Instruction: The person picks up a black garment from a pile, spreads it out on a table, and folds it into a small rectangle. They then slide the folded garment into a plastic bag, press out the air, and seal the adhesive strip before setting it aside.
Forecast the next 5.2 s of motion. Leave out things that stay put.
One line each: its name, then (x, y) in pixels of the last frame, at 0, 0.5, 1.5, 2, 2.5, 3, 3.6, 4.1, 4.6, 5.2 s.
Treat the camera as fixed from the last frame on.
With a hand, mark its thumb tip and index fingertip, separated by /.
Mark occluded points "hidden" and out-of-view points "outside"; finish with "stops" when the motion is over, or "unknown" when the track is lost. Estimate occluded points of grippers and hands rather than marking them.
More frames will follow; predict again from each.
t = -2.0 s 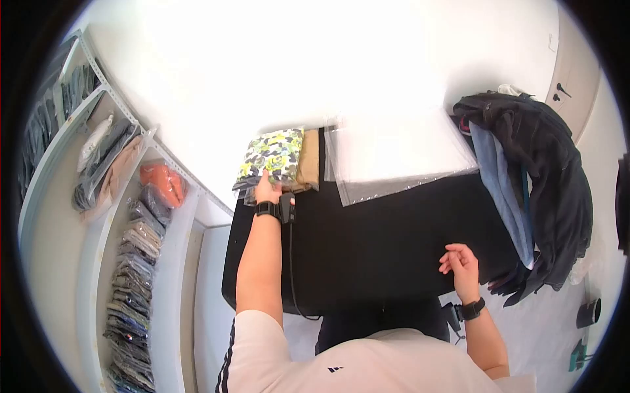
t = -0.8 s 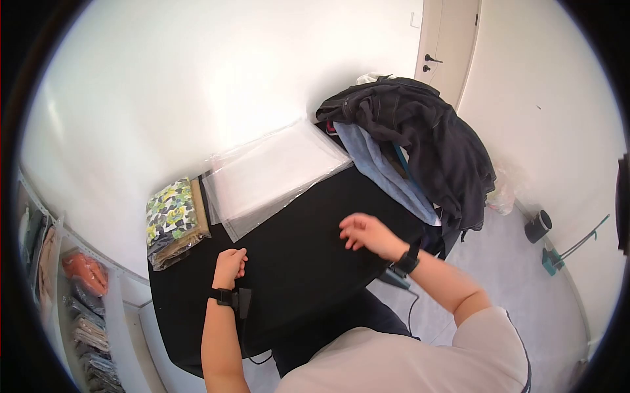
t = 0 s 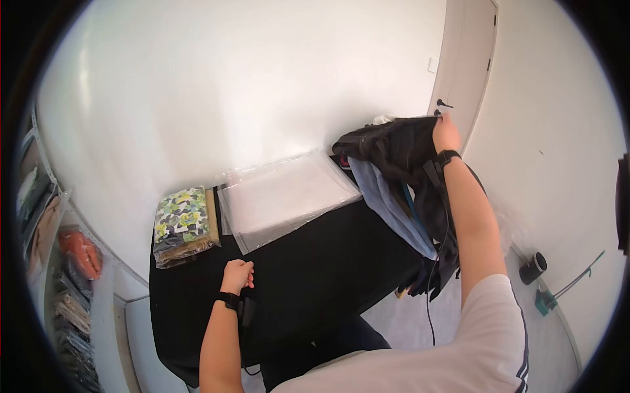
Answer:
black button-up shirt: (418, 152) (401, 235) (376, 257) (373, 255) (296, 295) (295, 296) (287, 244) (266, 202) (321, 198) (330, 247)
left hand: (251, 263)/(252, 272) (253, 263)/(252, 272) (303, 296)/(297, 300) (354, 287)/(332, 247) (192, 307)/(197, 301) (185, 304)/(187, 301) (83, 223)/(91, 218) unknown
right hand: (440, 118)/(441, 117) (358, 279)/(351, 271) (426, 193)/(426, 180) (373, 172)/(361, 172) (350, 230)/(350, 227) (335, 252)/(345, 255) (419, 124)/(407, 125) (493, 73)/(471, 56) (464, 135)/(452, 127) (438, 183)/(432, 185)

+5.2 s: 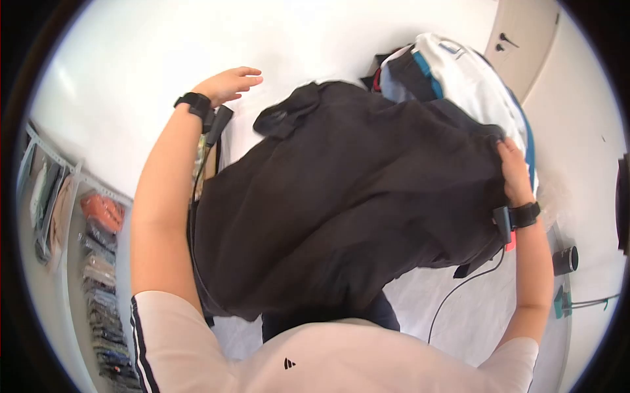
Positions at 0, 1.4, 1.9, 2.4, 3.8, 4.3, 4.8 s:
black button-up shirt: (345, 196) (315, 207) (322, 211) (310, 211) (307, 209) (307, 209) (323, 209)
left hand: (261, 78)/(260, 75) (190, 236)/(193, 227) (182, 239)/(183, 233) (163, 249)/(163, 250) (174, 284)/(175, 282) (245, 317)/(239, 309) (256, 319)/(253, 304)
right hand: (497, 142)/(489, 140) (311, 93)/(318, 88) (354, 107)/(366, 93) (324, 108)/(328, 93) (402, 245)/(396, 235) (396, 293)/(396, 289) (479, 260)/(492, 254)

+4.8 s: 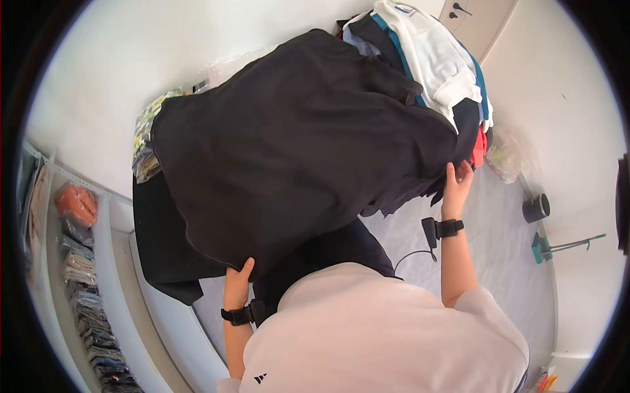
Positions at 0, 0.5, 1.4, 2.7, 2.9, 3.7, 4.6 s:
black button-up shirt: (300, 147) (283, 157) (283, 163) (277, 176) (278, 182) (266, 155) (286, 159)
left hand: (249, 260)/(243, 249) (181, 300)/(157, 285) (98, 276)/(93, 252) (142, 292)/(148, 280) (142, 288)/(151, 277) (140, 229)/(145, 226) (177, 242)/(180, 234)
right hand: (452, 165)/(463, 162) (430, 137)/(442, 130) (447, 102)/(450, 115) (395, 203)/(388, 196) (453, 181)/(439, 178) (424, 113)/(417, 98) (378, 193)/(392, 180)

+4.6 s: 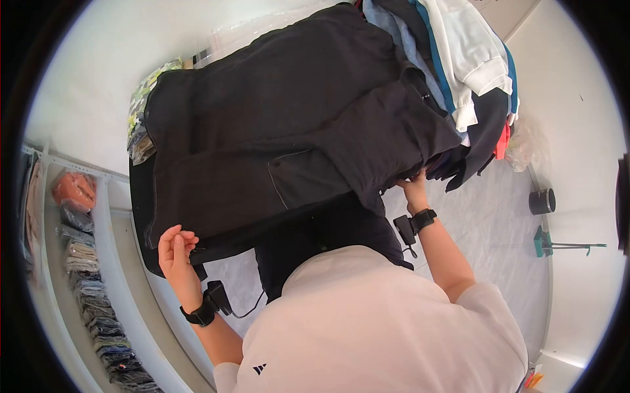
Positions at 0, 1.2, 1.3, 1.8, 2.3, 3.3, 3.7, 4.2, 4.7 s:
black button-up shirt: (295, 133) (243, 139) (244, 140) (262, 132) (289, 117) (295, 116) (302, 117) (297, 112) (331, 98)
left hand: (177, 236)/(180, 226) (144, 238)/(166, 240) (148, 227)/(165, 229) (137, 255)/(127, 249) (157, 231)/(145, 220) (148, 245)/(139, 237) (148, 244)/(137, 235) (138, 140)/(131, 115) (306, 59)/(289, 57)
right hand: (395, 177)/(409, 162) (427, 135)/(431, 127) (427, 135)/(432, 127) (428, 136)/(432, 126) (431, 141)/(433, 129) (438, 64)/(433, 62) (442, 133)/(436, 126) (446, 134)/(441, 137) (458, 139)/(444, 141)

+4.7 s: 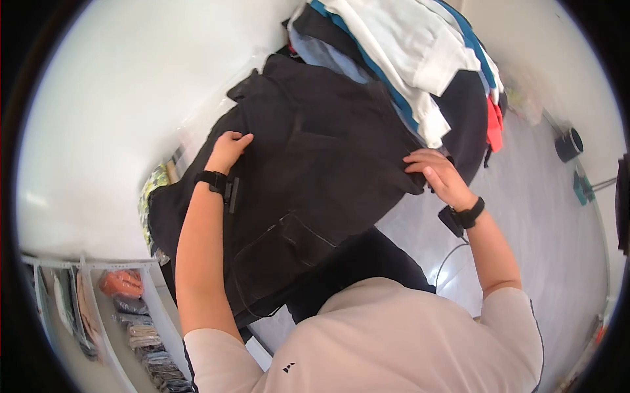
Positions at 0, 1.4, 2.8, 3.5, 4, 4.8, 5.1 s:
black button-up shirt: (281, 177) (244, 207) (247, 206) (217, 231) (223, 228) (261, 193) (269, 190)
left hand: (252, 137)/(241, 137) (175, 274)/(171, 262) (168, 287)/(159, 281) (151, 282)/(150, 281) (173, 302)/(165, 292) (186, 323)/(184, 303) (181, 326)/(178, 306)
right hand: (425, 167)/(414, 171) (412, 177)/(417, 178) (391, 162)/(395, 151) (388, 156)/(395, 156) (389, 156)/(396, 154) (422, 169)/(431, 166) (429, 171)/(433, 167)

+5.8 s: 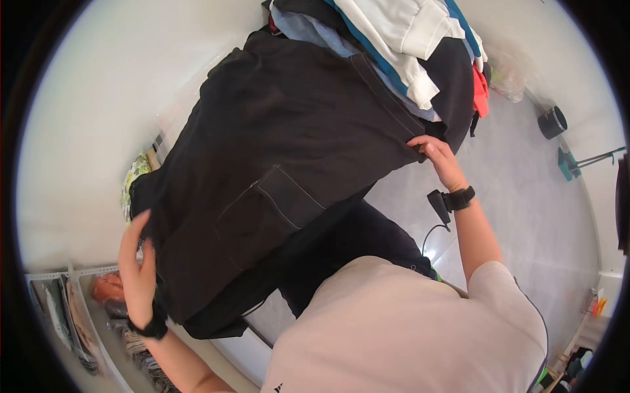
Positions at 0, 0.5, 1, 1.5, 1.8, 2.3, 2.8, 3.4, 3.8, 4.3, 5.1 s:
black button-up shirt: (261, 162) (299, 142) (288, 137) (278, 138) (275, 136) (256, 159) (247, 164) (243, 180) (230, 192) (255, 177) (230, 207)
left hand: (145, 246)/(145, 216) (289, 103)/(291, 94) (237, 59)/(235, 57) (247, 66)/(252, 62) (171, 76)/(169, 67) (195, 257)/(180, 257) (201, 211)/(194, 216) (167, 289)/(172, 279) (174, 298)/(168, 294) (195, 318)/(188, 287) (199, 342)/(197, 323)
right hand: (423, 146)/(410, 147) (442, 130)/(416, 151) (409, 152)/(420, 153) (408, 151)/(419, 155) (406, 152)/(416, 156) (405, 146)/(414, 154) (406, 146)/(414, 154) (407, 147)/(412, 153) (407, 147)/(412, 154) (433, 135)/(424, 135) (410, 148)/(405, 129)

